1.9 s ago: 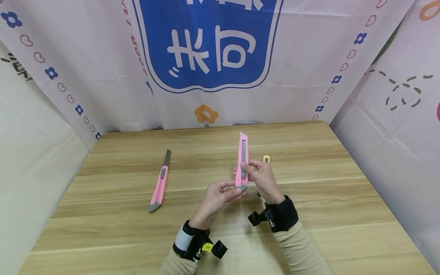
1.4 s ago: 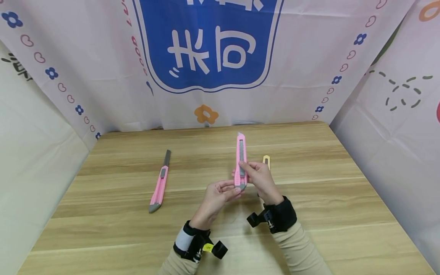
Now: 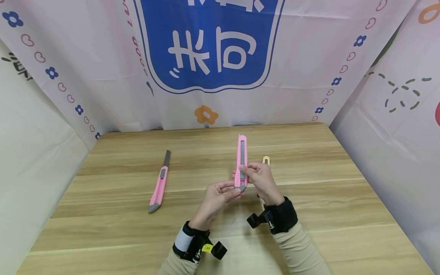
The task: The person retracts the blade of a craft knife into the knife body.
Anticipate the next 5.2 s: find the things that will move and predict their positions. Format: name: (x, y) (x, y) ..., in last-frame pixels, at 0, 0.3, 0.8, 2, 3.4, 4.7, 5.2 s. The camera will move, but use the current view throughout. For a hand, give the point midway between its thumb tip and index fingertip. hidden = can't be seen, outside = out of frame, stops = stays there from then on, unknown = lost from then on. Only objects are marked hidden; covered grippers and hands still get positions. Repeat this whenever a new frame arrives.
pink craft knife: (241, 163) (241, 164) (241, 160) (241, 160) (240, 159) (232, 164) (224, 167)
left hand: (233, 187) (233, 187) (233, 186) (233, 185) (229, 180) (226, 180) (219, 182)
right hand: (233, 166) (232, 166) (232, 163) (232, 167) (231, 167) (223, 172) (236, 163)

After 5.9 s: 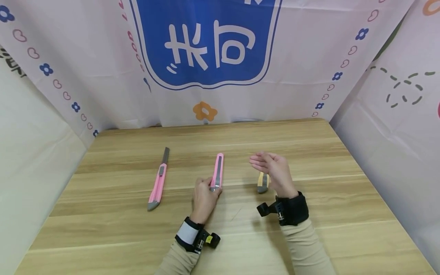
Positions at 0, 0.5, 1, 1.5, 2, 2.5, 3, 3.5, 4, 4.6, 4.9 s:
pink craft knife: (159, 183) (159, 183) (159, 183) (159, 183) (159, 183) (159, 183) (156, 183) (157, 182) (157, 182) (174, 174) (187, 171)
left hand: (212, 183) (213, 182) (212, 182) (212, 181) (211, 180) (170, 175) (154, 183) (155, 182) (155, 181) (172, 172) (184, 170)

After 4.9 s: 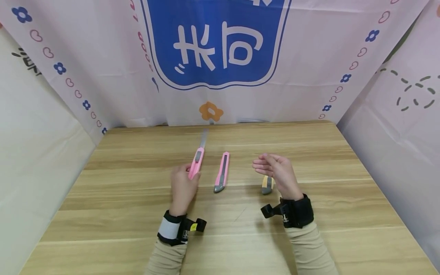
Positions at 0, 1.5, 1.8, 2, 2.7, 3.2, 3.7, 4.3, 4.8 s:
pink craft knife: (195, 169) (237, 177) (241, 178) (242, 178) (244, 177) (245, 176) (248, 175) (251, 177) (251, 177)
left hand: (190, 169) (232, 178) (234, 179) (234, 179) (240, 198) (241, 199) (242, 200) (243, 204) (242, 205)
right hand: (254, 156) (238, 164) (239, 163) (240, 163) (243, 160) stops

